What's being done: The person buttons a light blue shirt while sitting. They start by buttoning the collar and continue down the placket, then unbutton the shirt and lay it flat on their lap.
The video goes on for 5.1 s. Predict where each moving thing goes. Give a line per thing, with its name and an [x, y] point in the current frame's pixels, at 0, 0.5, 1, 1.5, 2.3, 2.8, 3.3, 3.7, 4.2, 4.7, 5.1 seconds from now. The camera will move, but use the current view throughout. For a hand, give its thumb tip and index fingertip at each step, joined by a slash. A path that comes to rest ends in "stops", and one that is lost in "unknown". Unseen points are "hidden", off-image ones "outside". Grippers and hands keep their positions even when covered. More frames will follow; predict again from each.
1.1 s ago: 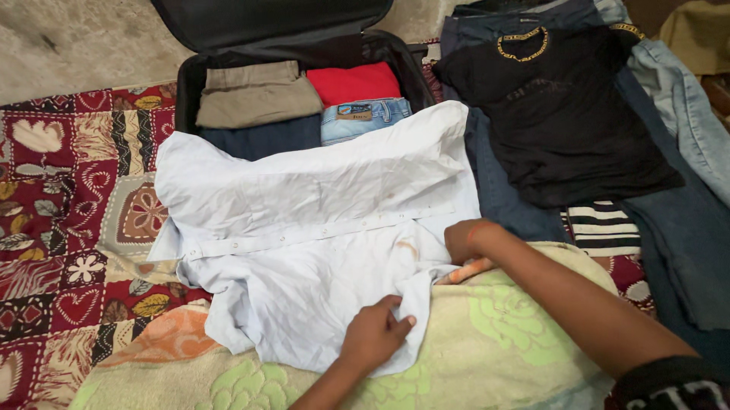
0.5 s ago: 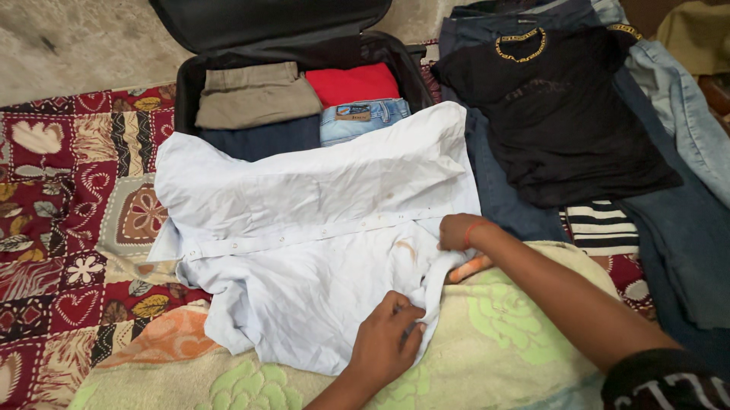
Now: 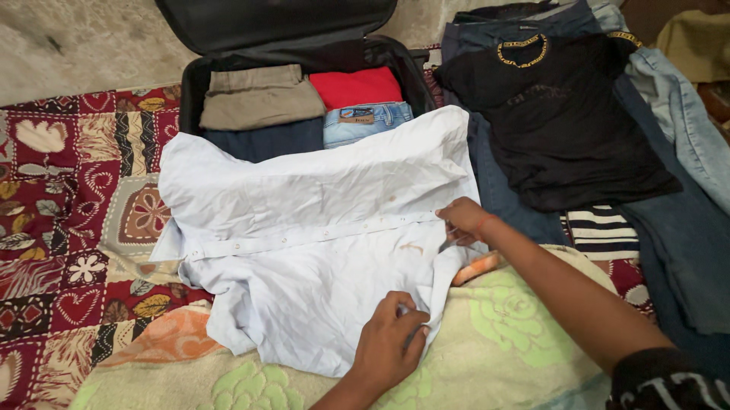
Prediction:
left hand: [423, 332]/[426, 320] [436, 341]/[441, 331] [453, 338]/[458, 326] [471, 337]/[473, 322] [467, 333]/[468, 313] [455, 327]/[455, 284] [458, 335]/[456, 308] [462, 345]/[462, 322] [466, 349]/[469, 333] [461, 349]/[463, 316] [448, 352]/[447, 309]
right hand: [439, 212]/[443, 221] [435, 243]/[461, 236] [453, 211]/[447, 199] [467, 199]/[458, 187] [441, 252]/[469, 258] [459, 263]/[465, 265] [460, 246]/[460, 261] [448, 278]/[439, 267] [432, 294]/[436, 277] [499, 288]/[502, 249] [518, 305]/[521, 287]

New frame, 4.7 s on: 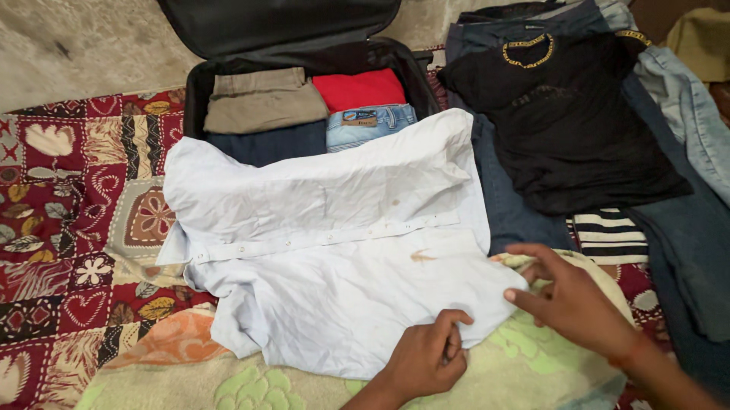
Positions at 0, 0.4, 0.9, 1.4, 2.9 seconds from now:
light blue button-up shirt: [331, 237] [332, 242] [336, 254] [335, 245] [337, 241]
left hand: [463, 356]/[465, 322] [449, 359]/[449, 316] [229, 324]/[221, 315] [239, 336]/[226, 328] [232, 248]/[232, 233]
right hand: [502, 296]/[505, 255] [521, 312]/[525, 294] [452, 347]/[436, 332] [271, 393]/[272, 360] [256, 298]/[252, 297]

